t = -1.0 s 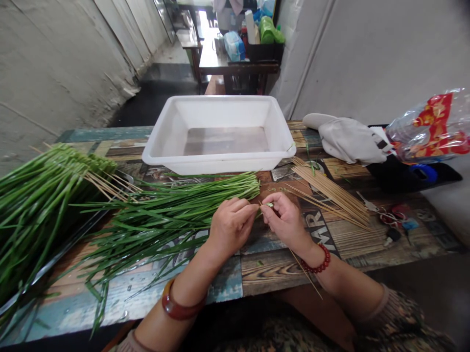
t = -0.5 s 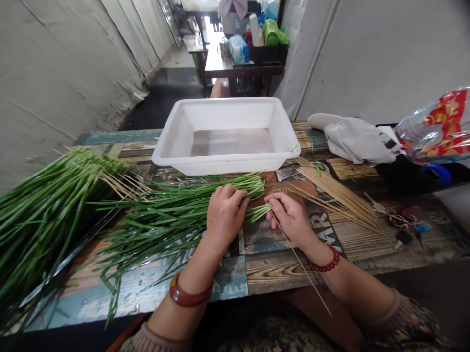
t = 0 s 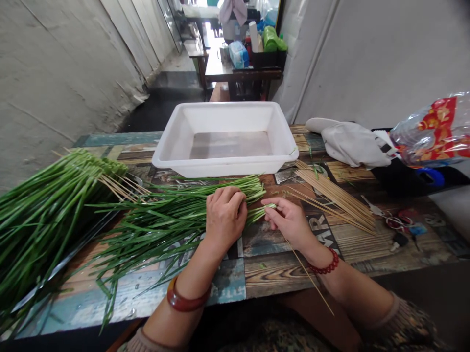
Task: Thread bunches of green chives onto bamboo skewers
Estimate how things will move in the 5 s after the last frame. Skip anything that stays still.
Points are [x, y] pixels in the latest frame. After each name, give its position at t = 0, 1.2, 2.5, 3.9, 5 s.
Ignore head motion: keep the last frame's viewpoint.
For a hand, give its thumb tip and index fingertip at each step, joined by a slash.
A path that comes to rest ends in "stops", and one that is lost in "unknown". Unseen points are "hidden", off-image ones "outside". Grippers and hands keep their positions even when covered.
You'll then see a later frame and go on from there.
bamboo skewer: [301, 264] [298, 257] [298, 259] [316, 266] [321, 277]
small bunch of green chives: [248, 219] [257, 215] [257, 215] [238, 222] [238, 223]
single chive stalk: [248, 199] [255, 205] [257, 205] hidden hidden
left hand: [244, 201]/[245, 202] [256, 207]/[259, 206] [256, 208]/[260, 207] [268, 210]/[258, 217] [233, 235]/[236, 216]
right hand: [265, 208]/[261, 205] [264, 209]/[269, 207] [265, 209]/[264, 199] [272, 213]/[270, 224] [283, 203]/[274, 199]

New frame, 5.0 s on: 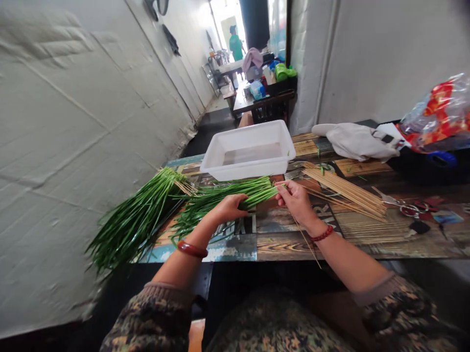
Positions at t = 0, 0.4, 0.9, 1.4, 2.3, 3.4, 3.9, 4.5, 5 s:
bamboo skewer: [303, 235] [289, 240] [302, 250] [302, 244] [295, 223] [290, 226] stops
small bunch of green chives: [248, 202] [231, 207] [244, 218] [260, 213] [256, 203] stops
left hand: [247, 213]/[250, 202] [208, 203]/[215, 198] [240, 207]/[244, 205] [263, 200]/[264, 200] [261, 188]/[263, 192] [260, 193]/[262, 197] [261, 192]/[263, 197] [257, 190]/[260, 195] [257, 190]/[260, 195]
right hand: [276, 186]/[274, 187] [271, 189]/[273, 189] [272, 202]/[275, 205] [274, 200]/[275, 202] [271, 194]/[267, 193] [281, 180]/[280, 183] [278, 184]/[276, 186] [285, 184]/[286, 185] [283, 184]/[283, 183]

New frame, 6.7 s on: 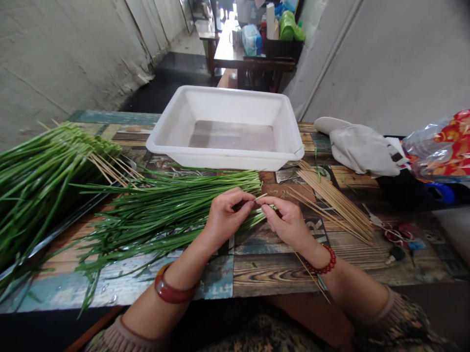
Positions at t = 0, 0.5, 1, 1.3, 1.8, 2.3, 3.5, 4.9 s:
small bunch of green chives: [248, 222] [250, 220] [251, 220] [249, 220] [252, 218] [252, 217] [238, 226] [250, 218]
single chive stalk: hidden hidden hidden hidden hidden hidden [239, 190] [255, 199]
left hand: [253, 201]/[257, 204] [253, 203]/[258, 205] [252, 202]/[257, 204] [253, 202]/[257, 205] [253, 203]/[257, 205] [255, 204]/[257, 208] [238, 190]/[243, 189] [254, 202]/[255, 202]
right hand: [264, 207]/[255, 204] [264, 207]/[256, 204] [263, 206]/[256, 204] [263, 207]/[255, 204] [262, 206]/[257, 205] [262, 206]/[261, 191] [260, 208]/[260, 209] [262, 208]/[257, 206]

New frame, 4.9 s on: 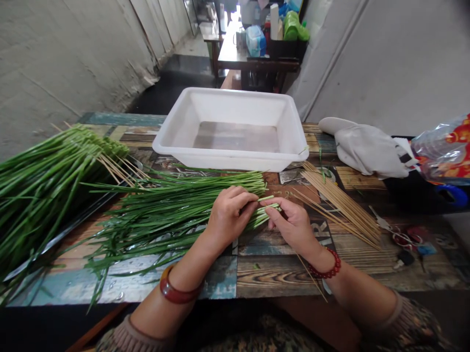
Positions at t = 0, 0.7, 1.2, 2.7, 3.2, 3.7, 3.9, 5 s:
single chive stalk: hidden hidden hidden [252, 196] [255, 193] [261, 197] stops
left hand: [258, 202]/[258, 203] [258, 203]/[261, 203] [258, 204]/[263, 204] [248, 199]/[251, 198] [249, 197]/[254, 196] [255, 202]/[262, 199] stops

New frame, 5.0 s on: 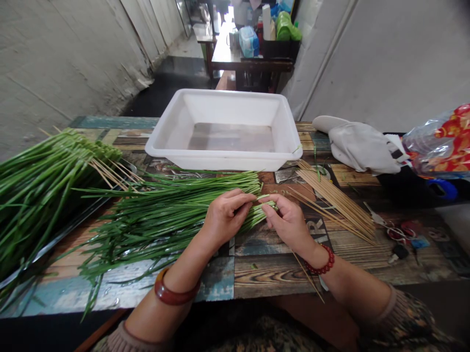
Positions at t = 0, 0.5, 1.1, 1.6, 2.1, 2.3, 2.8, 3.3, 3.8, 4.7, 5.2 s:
bamboo skewer: [295, 256] [295, 257] [295, 250] [292, 244] [303, 265] [301, 254] [295, 290] [292, 288] [293, 266] [293, 256] [295, 256]
small bunch of green chives: [249, 218] [248, 219] [252, 208] [240, 200] [251, 207] [251, 211] [233, 242] [238, 244] [245, 226] stops
single chive stalk: hidden hidden hidden hidden hidden hidden hidden [250, 204] [256, 196] stops
left hand: [251, 204]/[258, 202] [250, 204]/[258, 204] [254, 209]/[256, 206] [254, 205]/[251, 204] [271, 217]/[252, 231] [271, 224]/[253, 237] [239, 206]/[241, 206] [248, 210]/[248, 213] [254, 199]/[257, 198] stops
right hand: [262, 206]/[259, 203] [263, 207]/[262, 199] [272, 198]/[263, 193] [264, 209]/[261, 216] [266, 213]/[267, 225] [260, 219]/[263, 223] [258, 224]/[261, 224] [260, 227]/[263, 227] [263, 212]/[260, 209] [263, 209]/[256, 203] [262, 210]/[255, 202]

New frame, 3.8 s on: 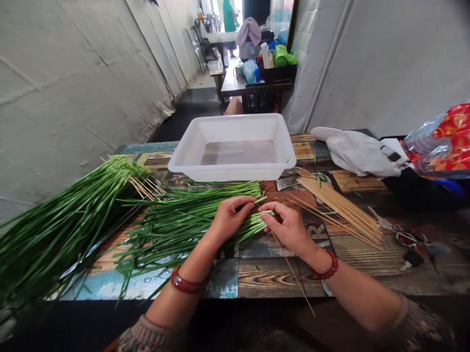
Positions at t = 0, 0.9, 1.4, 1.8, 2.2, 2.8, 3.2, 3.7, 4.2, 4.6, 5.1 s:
bamboo skewer: [289, 264] [289, 254] [290, 255] [290, 254] [291, 255] [291, 256] [291, 257] [293, 260] [290, 257] stops
left hand: [253, 204]/[257, 203] [252, 203]/[256, 205] [252, 204]/[256, 206] [253, 205]/[258, 207] [253, 206]/[255, 210] [254, 208]/[256, 213] [253, 209]/[256, 213] [247, 205]/[248, 205] [249, 205]/[253, 202] [251, 205]/[253, 209] [251, 205]/[253, 209]
right hand: [261, 215]/[260, 213] [262, 213]/[256, 208] [262, 214]/[256, 208] [262, 213]/[256, 208] [263, 213]/[262, 199] [264, 213]/[262, 200] [263, 213]/[264, 209] [262, 212]/[263, 210] [262, 211]/[258, 207] stops

